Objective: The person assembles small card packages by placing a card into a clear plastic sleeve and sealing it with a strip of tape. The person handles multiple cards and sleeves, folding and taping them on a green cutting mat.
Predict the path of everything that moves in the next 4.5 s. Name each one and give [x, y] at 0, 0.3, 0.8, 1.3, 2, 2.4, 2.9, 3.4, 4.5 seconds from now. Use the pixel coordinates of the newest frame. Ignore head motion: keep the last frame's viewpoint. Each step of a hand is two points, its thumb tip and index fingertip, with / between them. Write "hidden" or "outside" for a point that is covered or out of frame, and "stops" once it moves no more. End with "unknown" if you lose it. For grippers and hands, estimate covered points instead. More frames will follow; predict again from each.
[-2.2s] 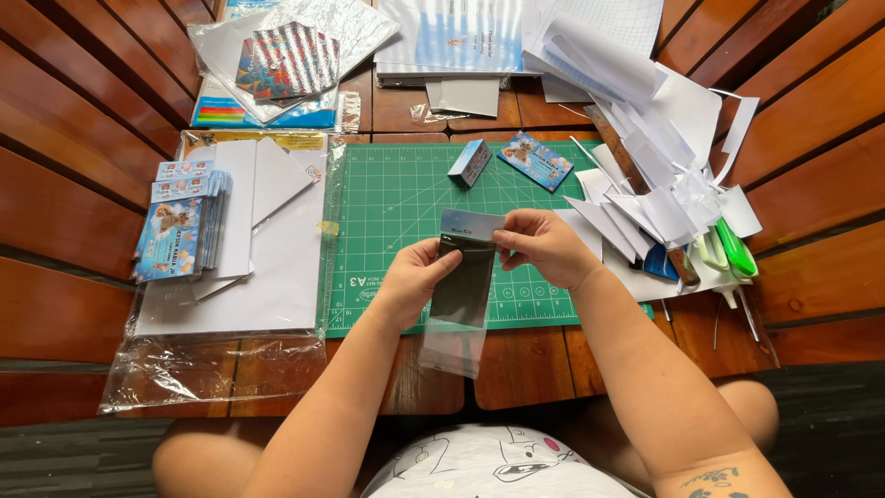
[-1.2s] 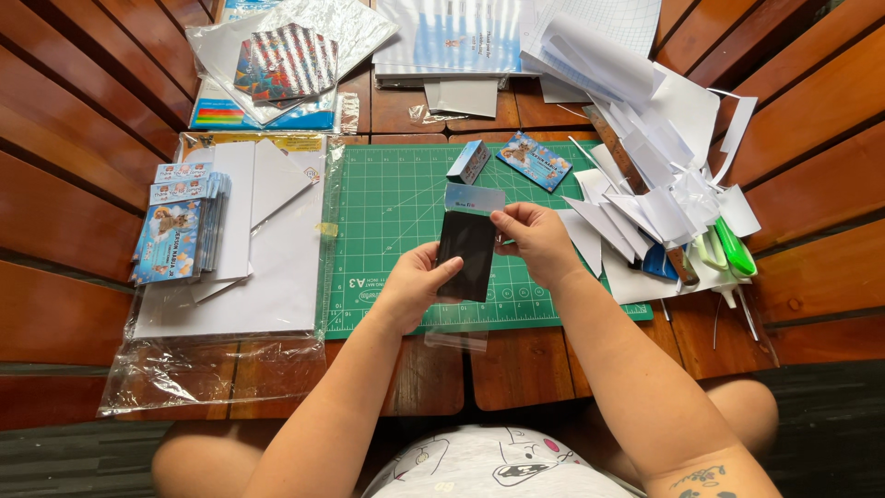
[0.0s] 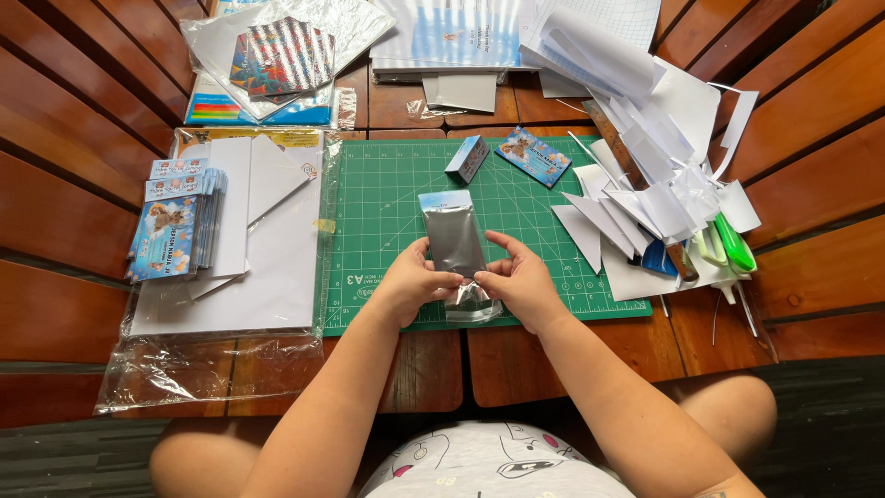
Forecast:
thin clear adhesive backing strip: hidden hidden hidden hidden hidden [452, 309] [578, 259] hidden hidden
left hand: [466, 280]/[452, 245] [458, 267]/[417, 234] [445, 306]/[423, 271] [444, 304]/[422, 268] [445, 304]/[422, 270] [445, 310]/[424, 274] [444, 309]/[437, 283] [453, 322]/[456, 282] [453, 268]/[449, 267]
right hand: [477, 278]/[487, 236] [485, 278]/[493, 247] [455, 317]/[452, 311] [447, 313]/[453, 310] [450, 311]/[457, 311] [454, 314]/[457, 317] [600, 244]/[597, 253] [717, 203]/[709, 187] [479, 266]/[480, 264]

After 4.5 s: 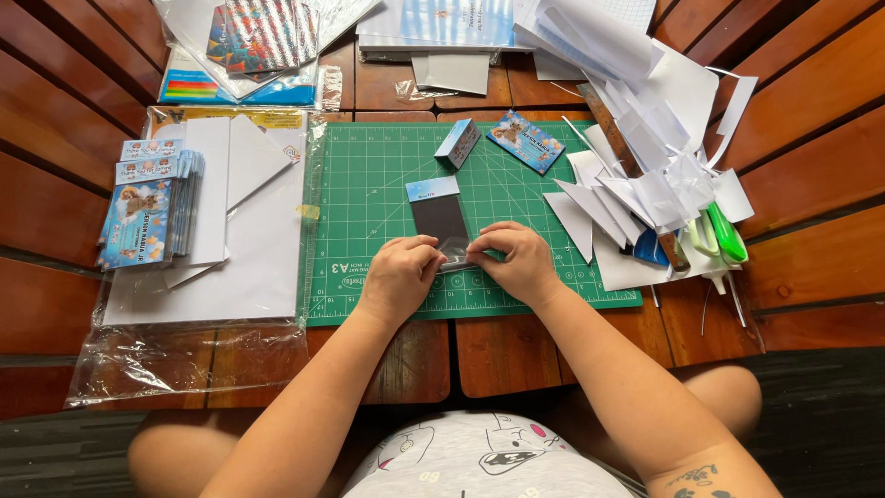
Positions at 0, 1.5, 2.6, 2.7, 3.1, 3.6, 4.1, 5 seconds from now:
left hand: [443, 257]/[439, 256] [441, 258]/[433, 252] [433, 256]/[428, 252] [431, 256]/[424, 254] [430, 260]/[432, 237] [413, 232]/[428, 215] [429, 247]/[423, 219] [451, 282]/[431, 244]
right hand: [470, 256]/[471, 253] [467, 249]/[481, 227] [466, 248]/[484, 231] [466, 250]/[482, 233] [470, 248]/[456, 238] [482, 233]/[475, 212] [453, 259]/[475, 221] [448, 200]/[422, 169]

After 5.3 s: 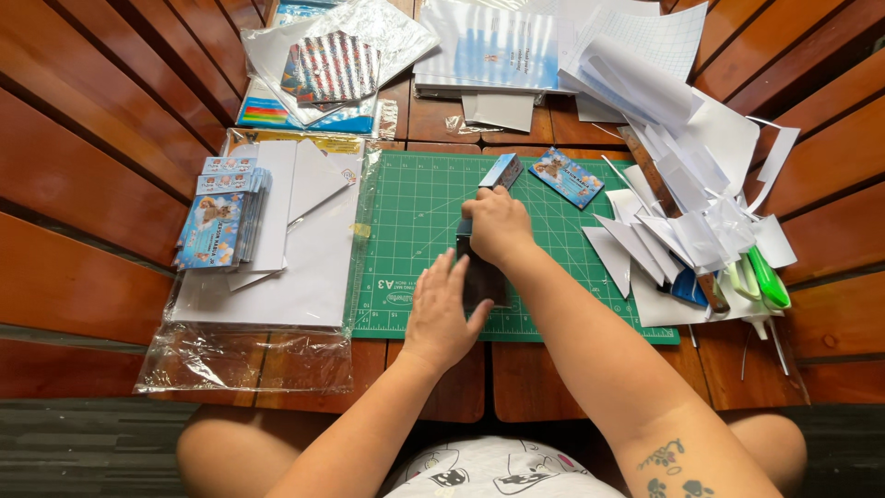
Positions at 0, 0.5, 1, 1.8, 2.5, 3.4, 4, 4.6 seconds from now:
black-backed blue card in clear sleeve with header: [483, 270] [466, 276] [247, 214] [211, 221] stops
empty clear plastic sleeve: hidden hidden hidden hidden hidden [364, 105] [404, 93] [502, 254]
left hand: [491, 300]/[467, 258] [446, 283]/[448, 266] [249, 204]/[216, 182] [298, 181]/[265, 154] [347, 93]/[345, 98] [376, 133]/[379, 135] [408, 60]/[399, 69] [473, 213]/[464, 196]
right hand: [485, 229]/[468, 224] [502, 247]/[491, 222] [555, 303]/[548, 294] [542, 309]/[534, 308] [548, 307]/[542, 307] [547, 305]/[540, 305] [544, 302]/[539, 302] [505, 293]/[509, 275]

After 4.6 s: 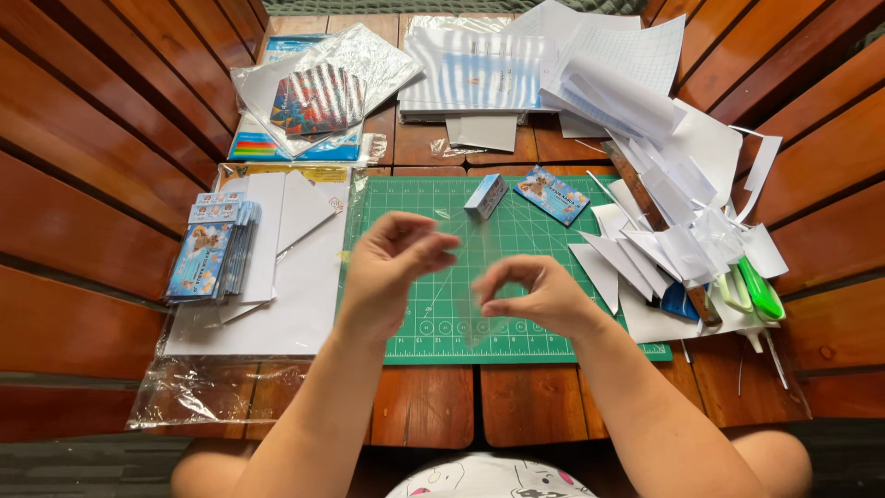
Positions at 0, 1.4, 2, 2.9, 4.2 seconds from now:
empty clear plastic sleeve: [474, 277] [481, 271] [468, 272] [461, 280] [447, 282]
left hand: [441, 239]/[433, 222] [432, 285]/[424, 285] [418, 269]/[409, 271] [475, 299]/[480, 275] [502, 299]/[508, 268]
right hand: [479, 315]/[482, 297] [535, 264]/[544, 269] [527, 275]/[537, 279] [507, 281]/[531, 252] [546, 272]/[548, 265]

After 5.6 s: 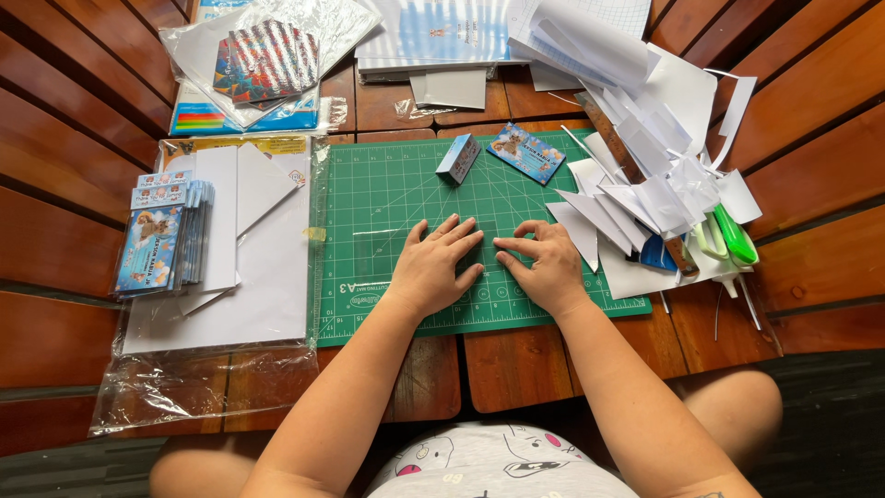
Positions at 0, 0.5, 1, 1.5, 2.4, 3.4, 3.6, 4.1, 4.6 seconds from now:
small folded blue header label: [458, 158] [458, 158] [458, 158] [458, 158] [454, 155] [468, 282] [471, 298] [486, 316] [491, 319]
left hand: [480, 267]/[483, 234] [480, 266]/[481, 233] [479, 267]/[481, 233] [480, 266]/[481, 231] [426, 227]/[427, 202] [466, 264]/[467, 264] [465, 268]/[468, 264] [478, 292]/[481, 289] [480, 295]/[481, 291]
right hand: [500, 253]/[498, 243] [501, 254]/[498, 244] [502, 253]/[499, 245] [502, 252]/[500, 243] [449, 183]/[452, 127] [468, 256]/[472, 244] [477, 267]/[478, 270] [481, 288]/[487, 290] [481, 294]/[487, 296]

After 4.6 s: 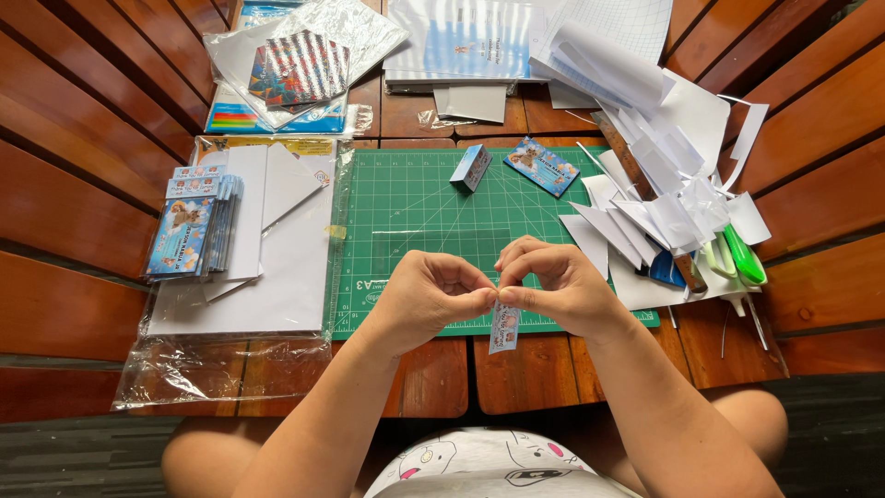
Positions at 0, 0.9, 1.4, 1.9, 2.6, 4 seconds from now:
small folded blue header label: [505, 321] [483, 271] [488, 258] [485, 253] [491, 263] [519, 276]
left hand: [496, 298]/[496, 294] [486, 259]/[484, 261] [478, 255]/[478, 253] [509, 270]/[487, 247] [487, 264]/[479, 268] [503, 281]/[498, 291]
right hand: [497, 297]/[502, 300] [485, 267]/[486, 261] [510, 242]/[503, 249] [508, 244]/[503, 250] [515, 239]/[508, 243] [511, 278]/[524, 266]

